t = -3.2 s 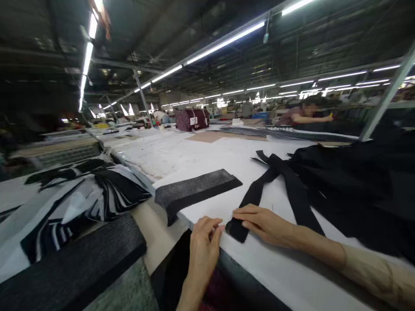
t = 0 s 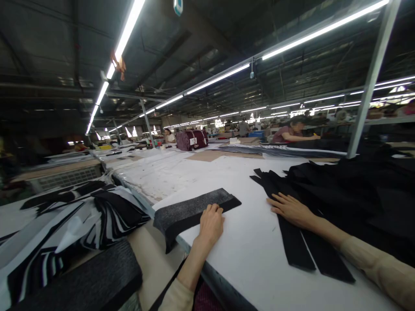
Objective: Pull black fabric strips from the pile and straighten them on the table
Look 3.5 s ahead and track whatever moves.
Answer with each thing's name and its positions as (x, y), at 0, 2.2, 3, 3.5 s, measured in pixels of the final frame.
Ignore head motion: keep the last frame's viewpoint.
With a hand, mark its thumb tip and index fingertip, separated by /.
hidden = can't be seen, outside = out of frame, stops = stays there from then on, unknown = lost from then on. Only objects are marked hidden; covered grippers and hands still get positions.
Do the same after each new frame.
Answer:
long black fabric strip: (287, 225) (297, 214) stops
long black fabric strip with gray backing: hidden (220, 244) (209, 262) (203, 270)
left hand: (221, 217)/(224, 213) (227, 239)/(233, 240) (244, 257)/(249, 255) (245, 241)/(239, 230)
right hand: (272, 210)/(267, 201) (231, 212)/(224, 206) (256, 203)/(247, 215) (258, 232)/(249, 225)

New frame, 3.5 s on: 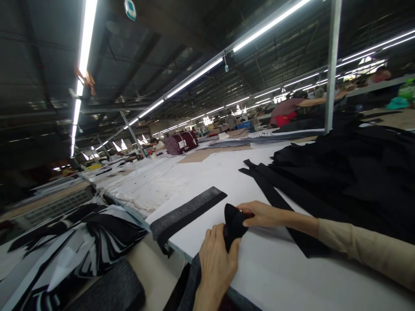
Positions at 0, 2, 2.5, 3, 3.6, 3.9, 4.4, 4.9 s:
long black fabric strip with gray backing: (195, 276) hidden hidden (245, 286) (237, 290) (188, 286) (219, 262) (235, 259)

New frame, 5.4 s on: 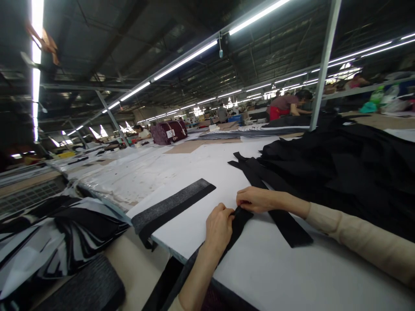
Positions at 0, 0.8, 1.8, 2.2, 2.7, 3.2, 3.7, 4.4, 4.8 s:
long black fabric strip with gray backing: (222, 253) (222, 252) (217, 258) (209, 272) (210, 269) (214, 253) (216, 248) (213, 250) (213, 238)
left hand: (231, 215)/(237, 213) (228, 217)/(236, 221) (217, 227)/(227, 230) (208, 242)/(218, 239) (205, 242)/(215, 241) (216, 216)/(220, 218) (207, 232)/(216, 233) (201, 243)/(208, 238) (201, 235)/(210, 232)
right hand: (244, 205)/(242, 209) (245, 206)/(243, 210) (251, 208)/(234, 212) (250, 217)/(227, 218) (247, 216)/(221, 221) (242, 200)/(224, 203) (243, 205)/(220, 212) (244, 209)/(216, 216) (242, 204)/(218, 207)

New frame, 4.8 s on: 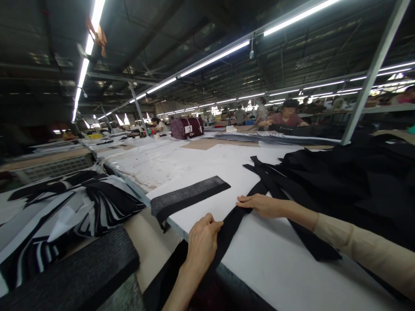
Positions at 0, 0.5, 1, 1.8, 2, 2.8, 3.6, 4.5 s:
long black fabric strip with gray backing: (227, 232) (224, 236) (226, 235) (242, 207) (244, 204) (250, 204) stops
left hand: (217, 226)/(226, 225) (212, 233)/(220, 231) (206, 238)/(214, 237) (216, 229)/(221, 230) (217, 230)/(222, 231) (212, 235)/(218, 236) (208, 240)/(213, 244) (201, 245)/(206, 249)
right hand: (259, 207)/(234, 205) (256, 215)/(226, 215) (246, 225)/(217, 228) (253, 213)/(226, 211) (250, 216)/(223, 220) (250, 228)/(216, 230) (242, 234)/(215, 230) (241, 237)/(211, 238)

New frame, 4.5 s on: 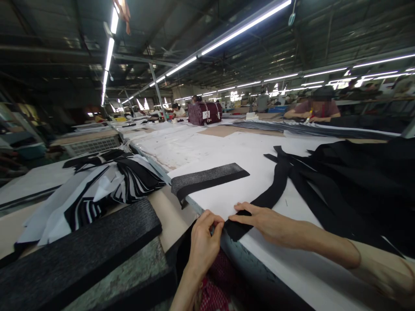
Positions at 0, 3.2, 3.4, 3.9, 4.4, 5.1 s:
long black fabric strip with gray backing: (272, 194) (326, 181) stops
long black fabric strip with gray backing: hidden (184, 297) (237, 258) (249, 236) (250, 232) (251, 231)
left hand: (221, 222)/(225, 227) (248, 230)/(251, 226) (242, 224)/(244, 219) (260, 207)/(266, 208) (269, 203)/(273, 208) (269, 203)/(277, 204)
right hand: (261, 222)/(230, 218) (248, 233)/(237, 222) (256, 224)/(246, 213) (283, 202)/(273, 197) (290, 194)/(282, 197) (288, 196)/(284, 200)

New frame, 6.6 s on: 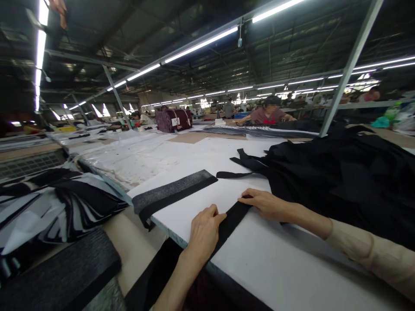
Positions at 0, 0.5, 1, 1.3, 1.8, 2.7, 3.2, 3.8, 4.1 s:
long black fabric strip with gray backing: (216, 244) (206, 260) (215, 243) (216, 245) (218, 242) (213, 246) (214, 241) (231, 212) (226, 218)
left hand: (218, 217)/(228, 218) (203, 234)/(214, 233) (218, 211)/(225, 211) (221, 213)/(224, 212) (213, 222)/(220, 224) (200, 236)/(210, 233) (199, 238)/(208, 237) (222, 208)/(225, 207) (206, 226)/(213, 224)
right hand: (255, 204)/(236, 203) (246, 214)/(226, 211) (248, 190)/(238, 186) (243, 197)/(231, 194) (240, 208)/(229, 202) (231, 216)/(220, 212) (223, 234)/(209, 224) (233, 205)/(222, 204) (234, 208)/(222, 204)

